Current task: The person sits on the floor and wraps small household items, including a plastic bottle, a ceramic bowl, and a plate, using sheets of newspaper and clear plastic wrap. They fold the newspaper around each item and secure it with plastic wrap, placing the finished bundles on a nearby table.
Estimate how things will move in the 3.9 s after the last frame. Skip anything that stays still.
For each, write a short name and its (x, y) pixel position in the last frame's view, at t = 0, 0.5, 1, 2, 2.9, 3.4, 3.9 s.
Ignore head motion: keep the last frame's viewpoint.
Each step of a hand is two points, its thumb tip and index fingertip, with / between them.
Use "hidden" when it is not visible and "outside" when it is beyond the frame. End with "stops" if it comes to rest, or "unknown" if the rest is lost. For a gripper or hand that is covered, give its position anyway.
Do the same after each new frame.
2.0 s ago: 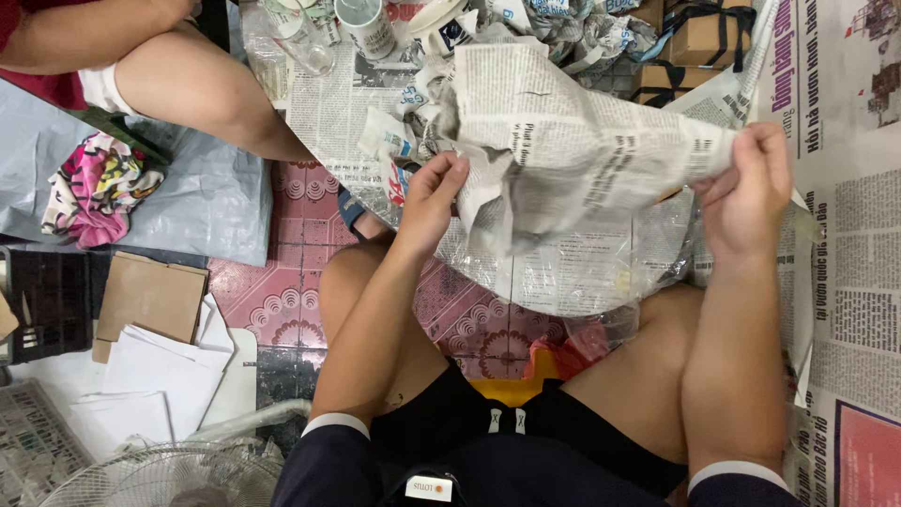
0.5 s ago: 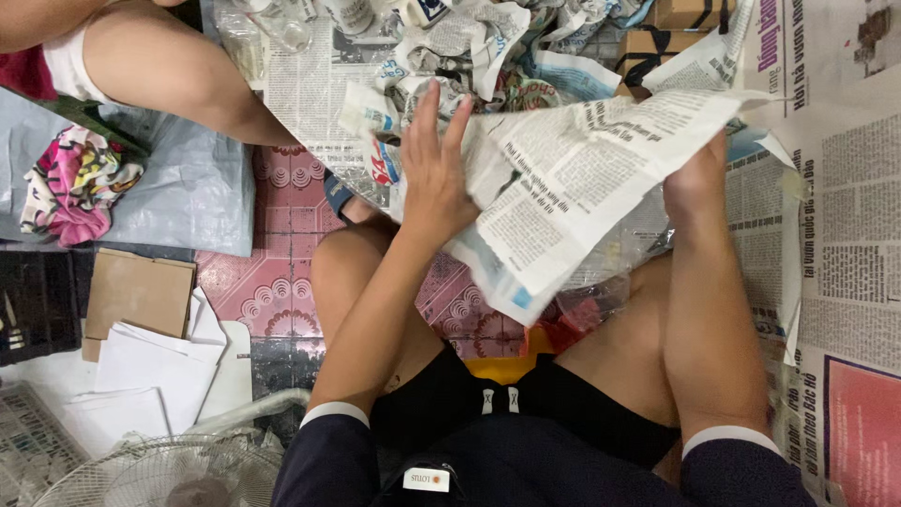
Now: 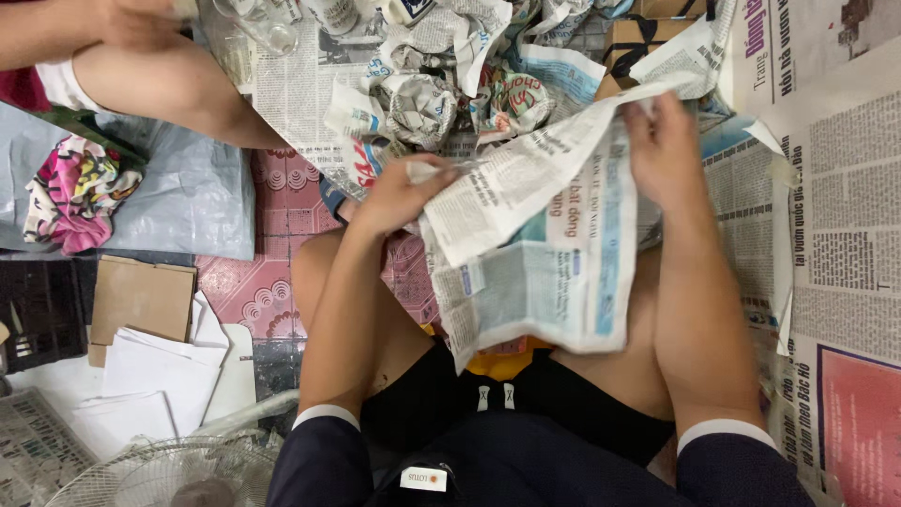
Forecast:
newspaper sheet with blue picture: (538, 232) (526, 308) (519, 299) (523, 275) (544, 217) (551, 247) (532, 282)
clear plastic bottle: hidden hidden hidden hidden outside outside (546, 169)
left hand: (456, 178)/(459, 172) (475, 237)/(474, 178) (483, 238)/(486, 216) (524, 238)/(502, 178) (524, 252)/(521, 196) (532, 242)/(526, 185) (530, 267)/(531, 221)
right hand: (634, 111)/(633, 94) (564, 200)/(563, 190) (579, 206)/(581, 194) (549, 296)/(529, 227) outside outside (583, 193)/(605, 150)

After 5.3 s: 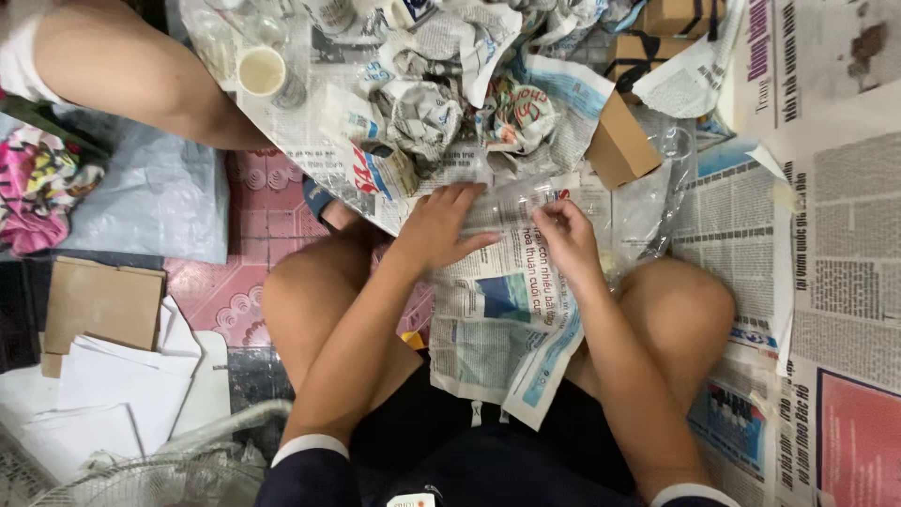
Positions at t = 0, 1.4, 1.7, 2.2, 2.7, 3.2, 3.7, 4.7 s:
newspaper sheet with blue picture: (507, 303) (515, 261) (506, 262) (512, 258) (524, 266) (463, 316) (456, 348) (509, 292)
clear plastic bottle: (514, 206) (510, 214) (508, 213) (509, 210) (518, 223) (485, 390) (468, 471) (497, 210)
left hand: (498, 240)/(483, 183) (484, 240)/(488, 189) (485, 232)/(488, 183) (485, 225)/(492, 177) (481, 253)/(482, 193) (451, 397)/(475, 342) (429, 474)/(436, 405) (478, 242)/(470, 185)
right hand: (535, 210)/(538, 209) (520, 249)/(520, 180) (522, 237)/(523, 179) (519, 232)/(526, 177) (545, 255)/(616, 191) (547, 348)/(528, 318) (530, 365)/(534, 345) (576, 256)/(604, 202)

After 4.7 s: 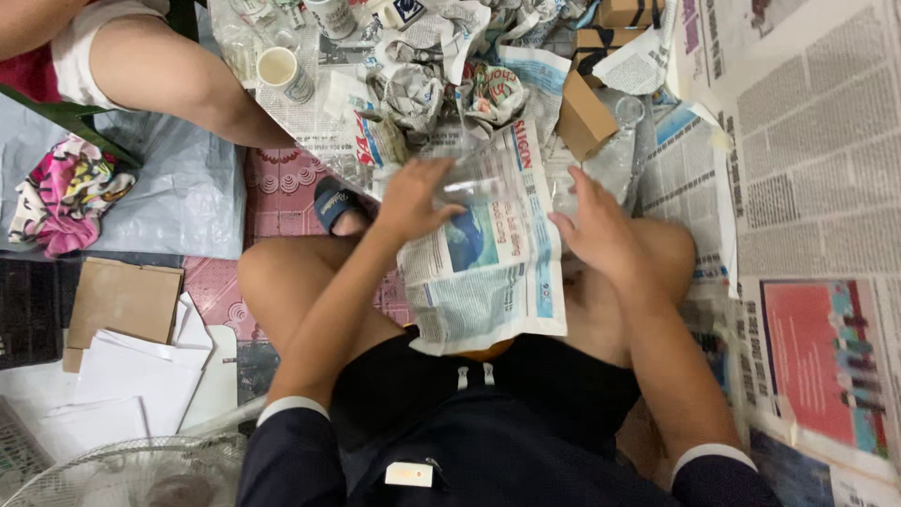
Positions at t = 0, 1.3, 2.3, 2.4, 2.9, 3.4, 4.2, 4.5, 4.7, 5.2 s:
newspaper sheet with blue picture: (490, 253) (478, 263) (474, 274) (480, 273) (490, 249) (484, 246) (486, 242) (492, 237) (491, 236) (480, 219)
clear plastic bottle: (476, 176) (473, 196) hidden hidden hidden hidden hidden hidden hidden hidden
left hand: (462, 210)/(453, 157) (450, 216)/(456, 190) (456, 230)/(457, 167) (457, 236)/(470, 174) (467, 205)/(469, 159) (469, 208)/(467, 160) (480, 197)/(470, 156) (473, 225)/(476, 176) (473, 227)/(475, 181) (459, 214)/(470, 169)
right hand: (548, 220)/(569, 170) (490, 220)/(474, 170) (487, 226)/(476, 171) (486, 228)/(480, 164) (498, 211)/(494, 158) (490, 214)/(481, 161) (494, 230)/(486, 163) (508, 242)/(508, 177) (508, 246)/(502, 182) (497, 228)/(488, 168)

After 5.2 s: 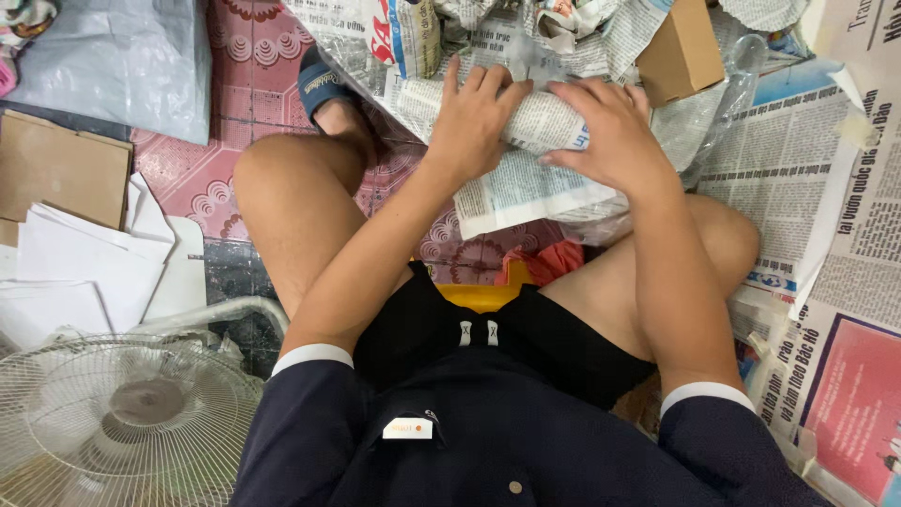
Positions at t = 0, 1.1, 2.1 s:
newspaper sheet with blue picture: (524, 152) (535, 128) (541, 165)
left hand: (496, 138)/(527, 81) (520, 156)/(543, 65) (516, 200)/(538, 133)
right hand: (543, 168)/(552, 86) (560, 162)/(571, 75) (590, 203)/(576, 124)

